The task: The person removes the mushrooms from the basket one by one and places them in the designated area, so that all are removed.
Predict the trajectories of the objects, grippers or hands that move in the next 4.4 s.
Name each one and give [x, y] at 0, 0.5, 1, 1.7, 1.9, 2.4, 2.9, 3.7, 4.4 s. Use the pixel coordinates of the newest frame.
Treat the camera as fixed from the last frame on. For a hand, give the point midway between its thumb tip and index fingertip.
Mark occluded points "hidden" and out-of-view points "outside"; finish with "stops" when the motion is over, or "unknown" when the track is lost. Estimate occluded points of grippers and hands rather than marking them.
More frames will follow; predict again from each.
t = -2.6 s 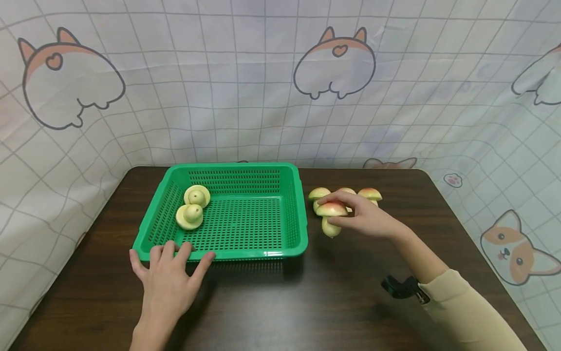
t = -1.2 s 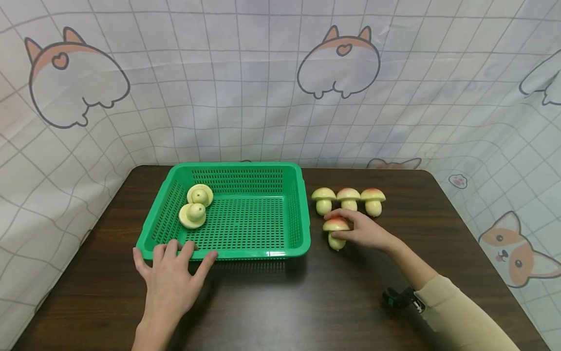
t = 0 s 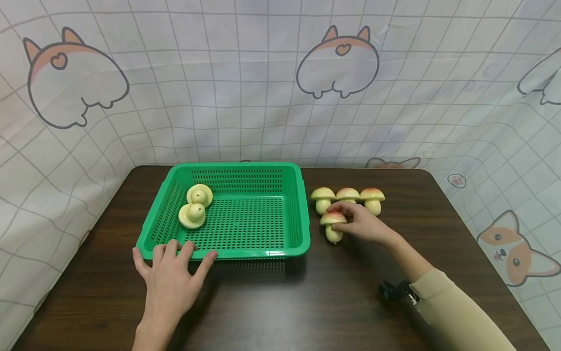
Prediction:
right hand: [326, 218] [324, 217] [324, 216] [331, 209] [332, 203] [319, 191] [293, 183] [249, 180] [227, 186]

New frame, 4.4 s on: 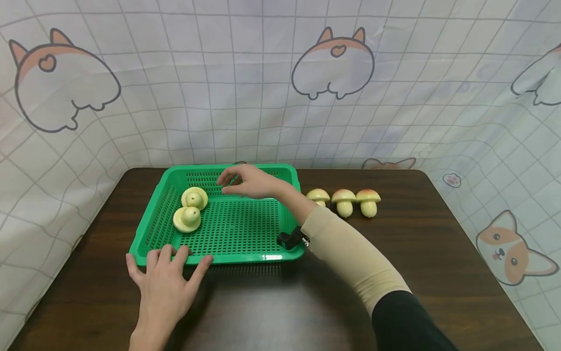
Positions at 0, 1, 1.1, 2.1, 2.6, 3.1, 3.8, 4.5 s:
yellow toy mushroom with reddish cap: [188, 218] [188, 218] [187, 219] [195, 222] [210, 225] [216, 225] [221, 223] [224, 221]
right hand: [222, 189] [195, 206] [194, 208] [196, 217] [196, 215] [209, 224] [218, 225] [218, 225]

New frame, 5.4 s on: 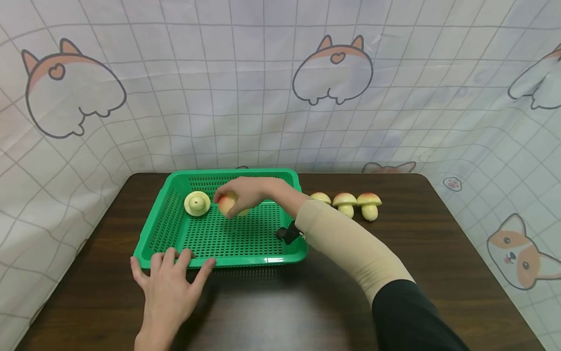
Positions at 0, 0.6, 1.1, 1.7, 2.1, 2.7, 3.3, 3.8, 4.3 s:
yellow toy mushroom with reddish cap: [231, 205] [244, 198] [255, 197] [272, 194] [286, 194] [304, 197] [321, 200] [339, 205] [352, 212]
right hand: [223, 209] [236, 201] [247, 201] [263, 198] [277, 196] [295, 195] [311, 198] [328, 201] [343, 205]

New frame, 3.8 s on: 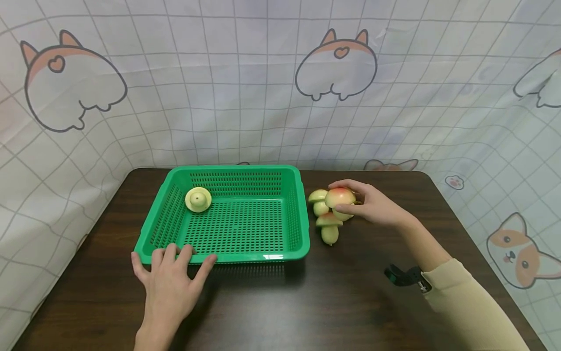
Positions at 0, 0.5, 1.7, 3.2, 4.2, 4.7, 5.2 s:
yellow toy mushroom with reddish cap: [341, 203] [354, 209] [362, 224] [356, 227] stops
right hand: [330, 198] [344, 202] [353, 216] [353, 217] [362, 204] [335, 188] [312, 182]

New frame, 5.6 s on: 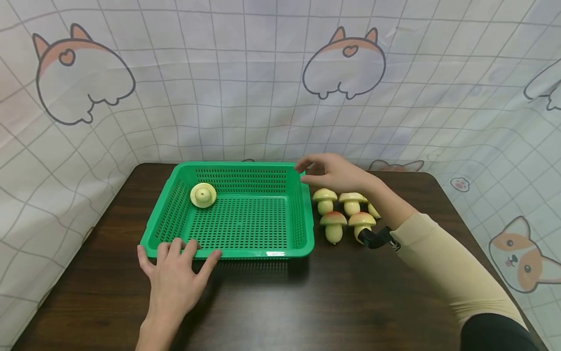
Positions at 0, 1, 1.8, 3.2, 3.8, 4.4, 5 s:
yellow toy mushroom with reddish cap: [203, 195] [203, 195] [203, 195] [203, 195] [202, 204] [216, 208] [228, 208]
right hand: [297, 176] [254, 168] [228, 178] [210, 188] [210, 200] [209, 202] [218, 208]

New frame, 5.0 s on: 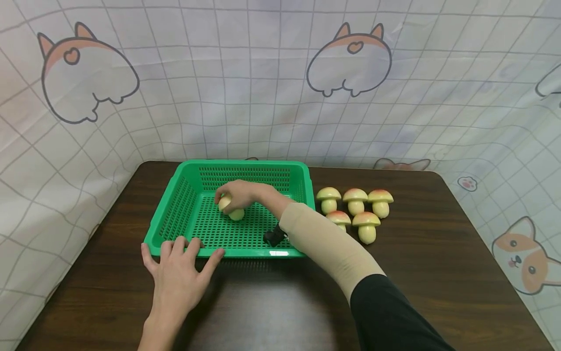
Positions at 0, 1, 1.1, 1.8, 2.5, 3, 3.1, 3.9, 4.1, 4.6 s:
yellow toy mushroom with reddish cap: [231, 207] [233, 202] [233, 202] [238, 195] [257, 192] [272, 192] [275, 193] [297, 199] [305, 202] [325, 206]
right hand: [222, 207] [223, 201] [224, 200] [229, 195] [245, 192] [260, 191] [262, 192] [286, 197] [293, 198] [314, 201]

